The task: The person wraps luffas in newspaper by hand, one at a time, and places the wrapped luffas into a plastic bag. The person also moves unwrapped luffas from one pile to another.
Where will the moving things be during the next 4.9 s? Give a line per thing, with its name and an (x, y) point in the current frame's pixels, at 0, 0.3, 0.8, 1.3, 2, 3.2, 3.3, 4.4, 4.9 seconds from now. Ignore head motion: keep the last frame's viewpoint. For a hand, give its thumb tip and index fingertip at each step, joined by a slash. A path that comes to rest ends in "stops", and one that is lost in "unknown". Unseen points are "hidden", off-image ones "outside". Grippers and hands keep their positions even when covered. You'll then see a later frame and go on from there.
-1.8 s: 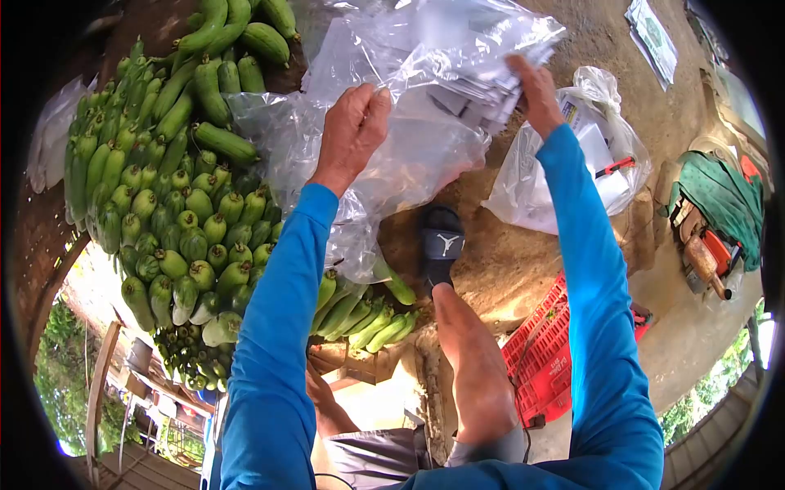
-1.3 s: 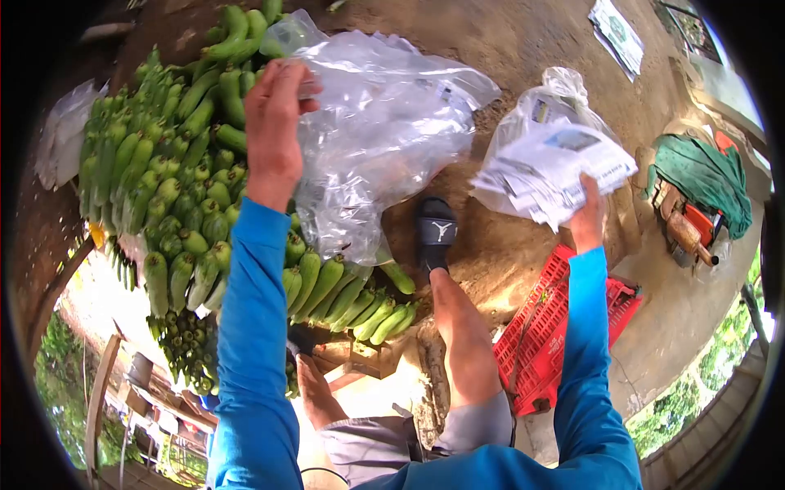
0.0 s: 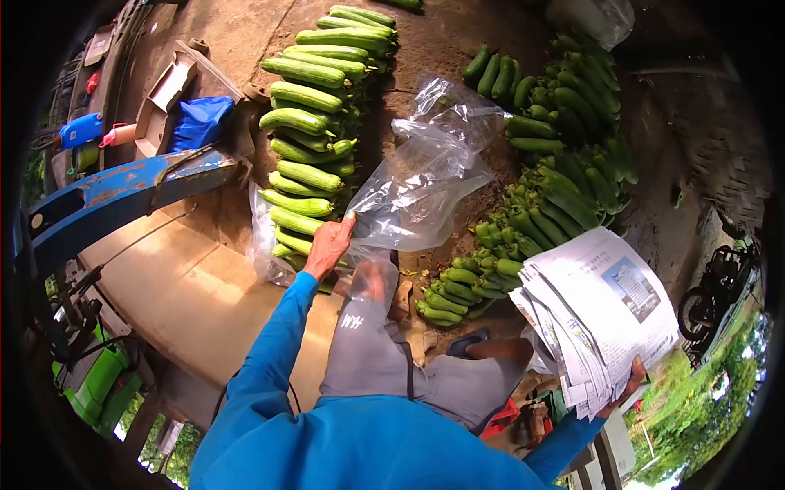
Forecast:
stack of newspapers: (597, 316) (540, 263) (533, 240) (526, 221) (450, 186) (463, 185) stops
flat clear plastic bag: (411, 196) (396, 174) (397, 187) (407, 183) (442, 134) stops
clear plastic bag with rolled rim: (454, 110) (454, 110) (454, 110) (454, 110) (454, 110) (514, 114) (514, 111) (492, 119) (492, 119)
left hand: (351, 212)/(334, 239) (359, 191)/(360, 205) (381, 206)/(388, 210) (386, 225)/(395, 225) (420, 218)/(420, 222) (464, 112)/(449, 101) (468, 110)/(455, 98) (419, 250)/(435, 252) (302, 260)/(309, 258)
right hand: (638, 361)/(630, 336) (595, 299)/(585, 273) (567, 254)/(556, 244) (565, 231)/(552, 222) (471, 224)/(473, 215) (532, 155)/(556, 152) (532, 151)/(550, 148) (486, 196)/(487, 189) (486, 226)/(493, 219)

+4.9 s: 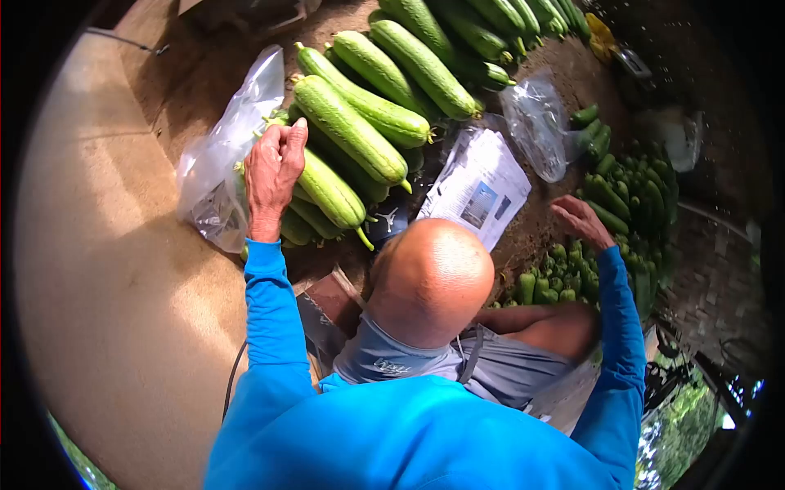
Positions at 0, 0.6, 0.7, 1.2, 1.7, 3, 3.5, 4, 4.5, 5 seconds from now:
straight green luffa: (350, 129) (356, 135) (346, 133) (392, 141) (529, 196) (484, 213) (479, 206) (478, 207) (485, 204) (484, 190)
newspaper sheet with tower photo: hidden (484, 195) (484, 195) (490, 194) (492, 202) (497, 191) (499, 191) (497, 190) (507, 187) (501, 181)
left hand: (301, 119)/(296, 142) (363, 95)/(314, 123) (353, 99)/(301, 120) (384, 107)/(363, 89) (551, 196)/(538, 181) (492, 222)/(489, 207) (474, 203)/(481, 192) (470, 210)/(478, 192) (489, 195)/(491, 183) (479, 206)/(495, 183)
right hand: (552, 207)/(552, 207) (440, 244)/(460, 210) (442, 237)/(463, 206) (456, 233)/(478, 203) (461, 238)/(470, 216) (464, 241)/(471, 238) (473, 231)/(480, 227) (481, 227)/(484, 225) (491, 214)/(495, 213) (501, 193)/(507, 188)

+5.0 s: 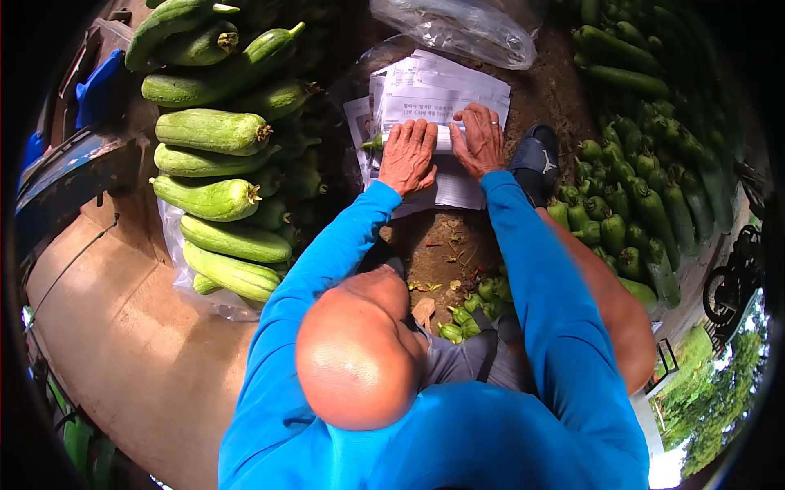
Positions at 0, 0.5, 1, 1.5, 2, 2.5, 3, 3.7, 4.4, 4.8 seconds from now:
clear plastic bag with rolled rim: (456, 27) (456, 27) (456, 27) (456, 27) (455, 12) (454, 9) (463, 8) (483, 8) (482, 14) (482, 18)
straight green luffa: (429, 138) (427, 118) (437, 94) (450, 77) (460, 73) (471, 68) (487, 38) (507, 39) (527, 50) (529, 56)
newspaper sheet with tower photo: (432, 122) (433, 105) (441, 88) (453, 78) (462, 74) (474, 64) (488, 33) (509, 36) (527, 46) (529, 52)
left hand: (433, 161)/(433, 124) (440, 143)/(435, 101) (428, 115)/(424, 79) (436, 102)/(458, 49) (451, 101)/(441, 62) (483, 66)/(461, 55) (469, 18)/(485, 30) (501, 40)/(502, 36) (524, 52)/(520, 52) (521, 53)/(522, 54)
right hand: (451, 129)/(457, 118) (448, 129)/(447, 101) (461, 117)/(453, 78) (459, 66)/(449, 81) (497, 28)/(482, 33) (505, 22)/(508, 7) (514, 34)/(513, 21) (521, 44)/(531, 28) (547, 54)/(543, 54) (555, 59)/(550, 49)

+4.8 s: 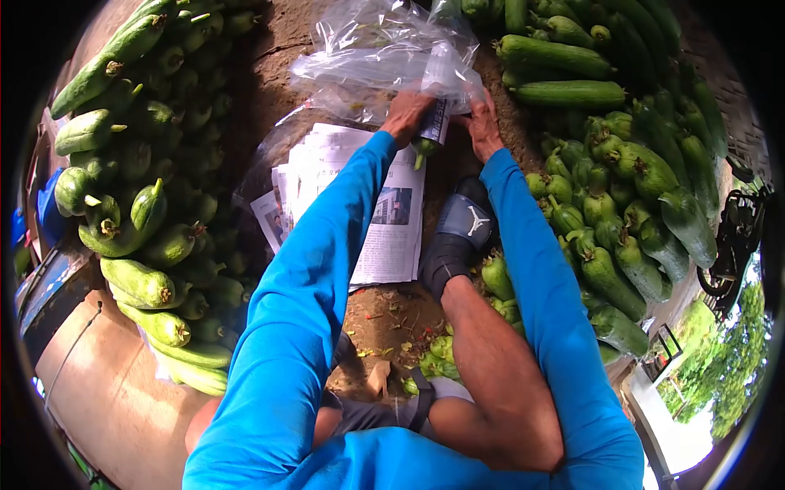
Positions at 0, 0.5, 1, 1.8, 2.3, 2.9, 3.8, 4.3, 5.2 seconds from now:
clear plastic bag with rolled rim: (386, 59) (394, 63) (382, 65) (385, 55) (354, 87) stops
straight green luffa: (435, 98) (450, 94) (444, 83) stops
slightly curved green luffa: (156, 322) (156, 322) (156, 322) (156, 322) (156, 322) (140, 360) (91, 403) (91, 403) (93, 374)
thick green luffa: (139, 282) (139, 282) (139, 282) (139, 282) (139, 282) (139, 282) (81, 358) (57, 122) hidden
newspaper sheet with tower photo: (437, 93) (450, 89) (445, 78) stops
left hand: (427, 97)/(432, 94) (456, 82)/(452, 86) (325, 83)/(308, 91) (67, 360)/(67, 341) (155, 358)/(134, 334) (155, 362)/(132, 337) (133, 378)/(130, 369) (126, 356)/(119, 348) (129, 358)/(125, 345)
right hand: (472, 90)/(469, 76) (452, 105)/(463, 92) (438, 97)/(475, 81) (428, 94)/(465, 73) (353, 272)/(332, 237) (309, 286)/(287, 268) (78, 400)/(76, 351) unknown

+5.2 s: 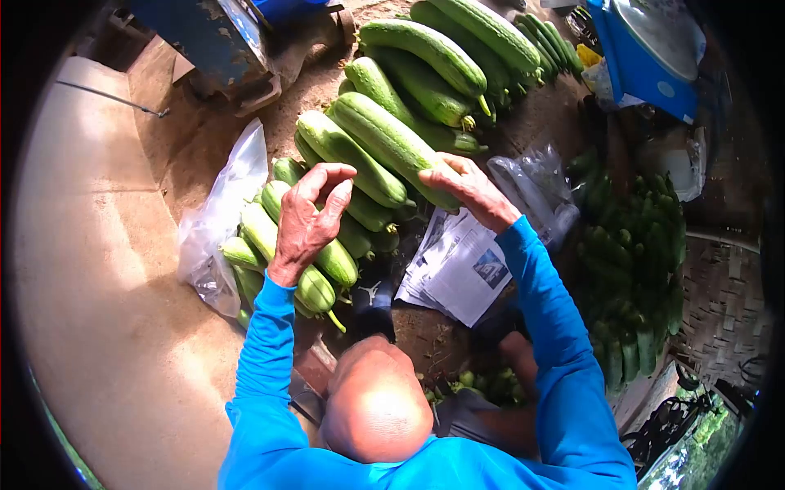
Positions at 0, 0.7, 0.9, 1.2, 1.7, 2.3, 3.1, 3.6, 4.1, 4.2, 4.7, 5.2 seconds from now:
slightly curved green luffa: (392, 145) (515, 226) (513, 239) (484, 260) (468, 262) (468, 262) (469, 272) (467, 287) (473, 266) (472, 260) (484, 250) (495, 226)
newspaper sheet with building photo: (472, 269) (472, 269) (457, 263) (445, 259) (453, 258) (455, 259) (455, 257) (464, 260) (475, 254) (474, 251) (483, 244) (486, 223)
left hand: (350, 183)/(350, 171) (492, 232)/(481, 219) (496, 239)/(482, 231) (478, 266)/(456, 249) (459, 271)/(446, 249) (461, 269)/(449, 254) (460, 279)/(451, 262) (445, 289)/(453, 268) (460, 289)/(474, 269) (450, 291)/(472, 264) (468, 256)/(480, 234) (466, 252)/(462, 245)
right hand: (422, 172)/(416, 170) (456, 287)/(479, 276) (429, 307)/(447, 279) (437, 309)/(447, 281) (441, 295)/(448, 292) (454, 291)/(459, 285) (441, 303)/(445, 295) (448, 298)/(455, 293) (466, 266)/(470, 263) (470, 260)/(472, 257) (466, 276)/(482, 251) (479, 234)/(504, 211)

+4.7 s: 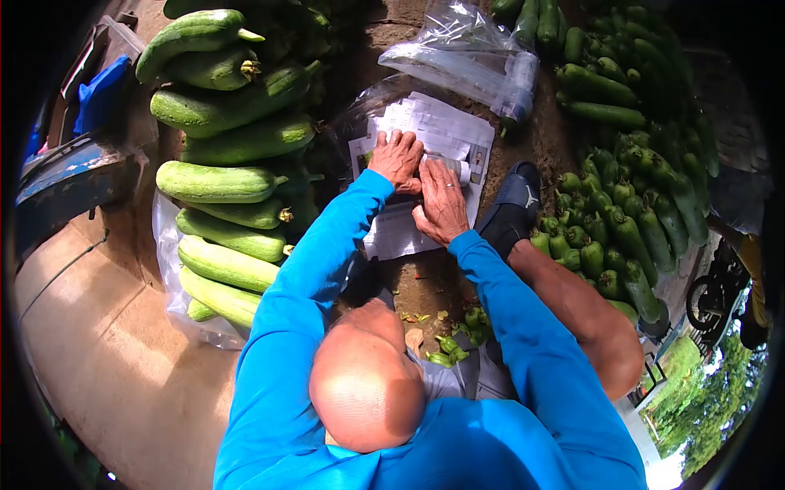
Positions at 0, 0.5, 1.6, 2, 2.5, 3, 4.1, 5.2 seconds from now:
slightly curved green luffa: (417, 167) (420, 129) (447, 127) (481, 101) (507, 72) hidden (497, 91) (497, 91)
plump green luffa: (217, 183) (217, 183) (217, 183) (217, 183) (217, 183) (217, 183) (177, 211) (411, 186)
newspaper sheet with building photo: (423, 153) (417, 127) (451, 125) (483, 99) (508, 70) hidden (499, 87) (499, 87)
left hand: (416, 174)/(417, 142) (404, 175)/(398, 168) (453, 132)/(430, 135) (494, 101)/(463, 108) (501, 107)/(489, 94) (238, 150)/(255, 138) (147, 224)/(162, 193) (423, 180)/(403, 173)
right hand: (421, 201)/(423, 163) (418, 142)/(432, 102) (506, 100)/(514, 72) (522, 84)/(527, 78) (503, 85)/(511, 74) (487, 89)/(494, 60) (411, 203)/(411, 161) (427, 240)/(426, 226)

